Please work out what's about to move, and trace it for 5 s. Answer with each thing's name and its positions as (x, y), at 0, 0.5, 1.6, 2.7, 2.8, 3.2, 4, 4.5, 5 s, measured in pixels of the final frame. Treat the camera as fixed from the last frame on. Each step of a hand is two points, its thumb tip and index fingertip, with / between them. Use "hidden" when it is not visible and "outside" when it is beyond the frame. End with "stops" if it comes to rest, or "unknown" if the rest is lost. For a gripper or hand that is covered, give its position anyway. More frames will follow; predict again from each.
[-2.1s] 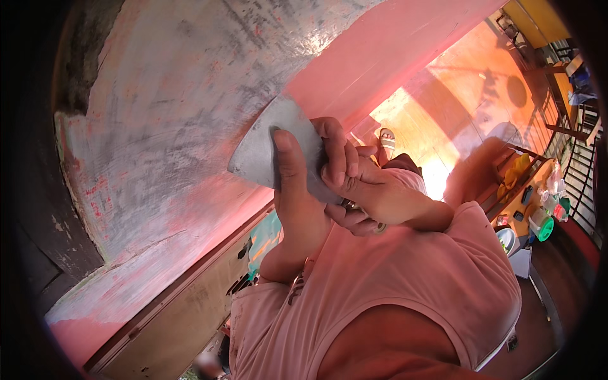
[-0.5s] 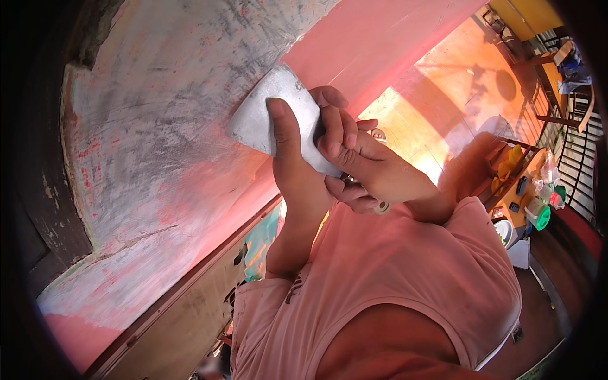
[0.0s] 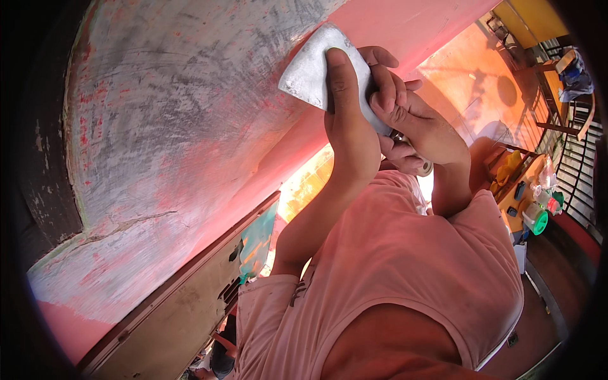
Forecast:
metal paint scraper with cream handle: (348, 92) (331, 134) (338, 100) (330, 133) (329, 130) (329, 127) (330, 128) (324, 115) (329, 131)
left hand: (328, 50)/(390, 70) (294, 149)/(311, 125) (395, 158)/(366, 127) (350, 162)/(343, 143) (347, 160)/(344, 142) (336, 152)/(348, 114) (333, 148)/(354, 114) (325, 145)/(352, 109) (334, 146)/(358, 117)
right hand: (380, 91)/(377, 126) (337, 146)/(332, 158) (330, 68)/(318, 81) (327, 124)/(326, 128) (325, 122)/(324, 127) (326, 114)/(326, 123) (323, 117)/(320, 125) (325, 108)/(314, 114) (322, 117)/(309, 118)

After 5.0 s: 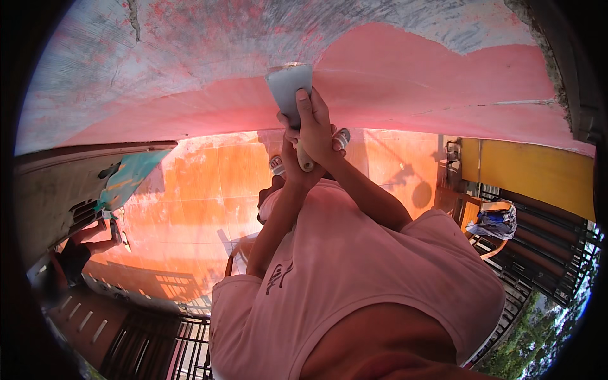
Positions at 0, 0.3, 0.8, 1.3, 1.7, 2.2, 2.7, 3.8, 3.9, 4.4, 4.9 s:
metal paint scraper with cream handle: (294, 104) (295, 105) (299, 98) (295, 107) (295, 106) (301, 99) (300, 104) (306, 87) (301, 96) (310, 86) (300, 97)
left hand: (284, 121)/(322, 113) (287, 120)/(323, 114) (288, 120)/(326, 114) (289, 126)/(325, 121) (292, 129)/(326, 121) (293, 119)/(330, 115) (292, 124)/(327, 120) (293, 110)/(336, 107) (293, 113)/(333, 109) (296, 111)/(339, 109) (296, 117)/(333, 113)
right hand: (303, 88)/(289, 82) (304, 89)/(289, 87) (308, 85)/(293, 87) (304, 93)/(294, 98) (303, 93)/(292, 96) (311, 85)/(295, 84) (310, 89)/(295, 91) (319, 75)/(299, 75) (317, 78)/(297, 80) (326, 69)/(303, 74) (316, 76)/(296, 76)

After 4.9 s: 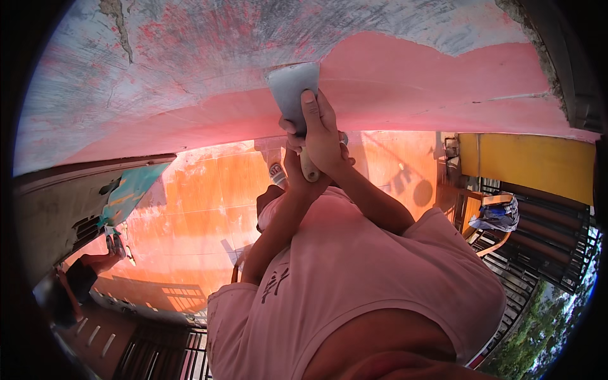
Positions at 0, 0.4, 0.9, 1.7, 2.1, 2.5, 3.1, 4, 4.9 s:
metal paint scraper with cream handle: (297, 108) (297, 112) (308, 100) (310, 98) (319, 89) (319, 86) (335, 80) (294, 119) (287, 118)
left hand: (294, 128)/(331, 122) (294, 131)/(333, 126) (294, 127)/(337, 125) (302, 124)/(341, 118) (302, 124)/(336, 114) (295, 124)/(336, 116) (299, 122)/(344, 114) (291, 134)/(315, 127) (286, 130)/(308, 129)
right hand: (312, 87)/(292, 88) (311, 90)/(292, 95) (325, 82)/(301, 92) (330, 76)/(306, 84) (341, 66)/(313, 68) (342, 64)/(313, 75) (362, 56)/(328, 72) (302, 108)/(293, 110) (296, 106)/(283, 112)

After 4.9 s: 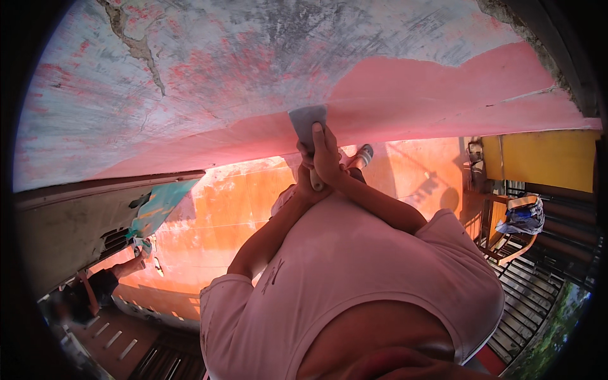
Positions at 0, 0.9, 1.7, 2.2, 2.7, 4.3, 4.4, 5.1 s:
metal paint scraper with cream handle: (310, 136) (313, 136) (308, 135) (315, 134) (327, 133) (330, 134) (326, 137) (350, 136)
left hand: (309, 147)/(330, 145) (319, 153)/(341, 149) (308, 150)/(327, 146) (333, 147)/(356, 145) (325, 147)/(354, 146) (327, 149)/(353, 147) (323, 150)/(348, 149) (341, 159)/(361, 158)
right hand: (317, 124)/(306, 130) (315, 125)/(311, 132) (314, 127)/(304, 129) (314, 130)/(311, 133) (330, 127)/(324, 128) (328, 133)/(326, 131) (324, 132)/(322, 130) (349, 130)/(345, 133)

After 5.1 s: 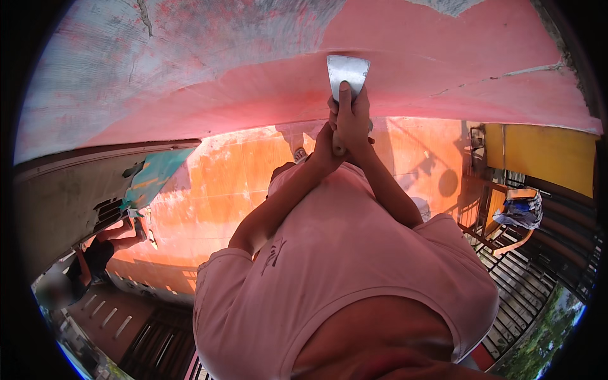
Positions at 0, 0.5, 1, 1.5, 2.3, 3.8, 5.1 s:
metal paint scraper with cream handle: (345, 92) (334, 88) (310, 90) (312, 90) (299, 95) (314, 92) (240, 105)
left hand: (335, 116)/(356, 118) (320, 122)/(332, 122) (314, 126)/(323, 128) (320, 124)/(328, 131) (303, 127)/(318, 128) (313, 120)/(328, 130) (283, 105)/(283, 101)
right hand: (343, 85)/(340, 88) (328, 82)/(325, 87) (304, 83)/(305, 89) (308, 79)/(307, 87) (300, 88)/(301, 97) (315, 84)/(313, 91) (241, 104)/(248, 103)

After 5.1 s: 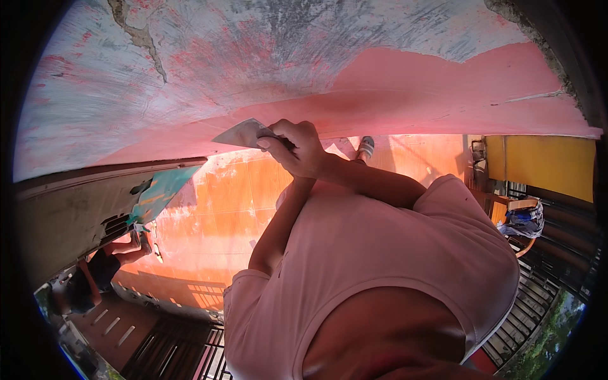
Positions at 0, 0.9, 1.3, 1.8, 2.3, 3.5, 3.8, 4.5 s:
metal paint scraper with cream handle: (257, 136) (297, 129) (309, 126) (312, 125) (315, 126) (356, 121) (351, 112) (344, 110)
left hand: (296, 134)/(295, 129) (299, 157)/(304, 150) (306, 156)/(314, 155) (309, 149)/(318, 140) (315, 149)/(329, 151) (358, 149)/(370, 160) (354, 145)/(370, 153) (348, 145)/(367, 146)
right hand: (261, 142)/(267, 140) (307, 120)/(297, 130) (317, 118)/(308, 129) (317, 117)/(313, 127) (318, 118)/(317, 128) (351, 117)/(347, 112) (344, 109)/(341, 105) (336, 113)/(339, 111)

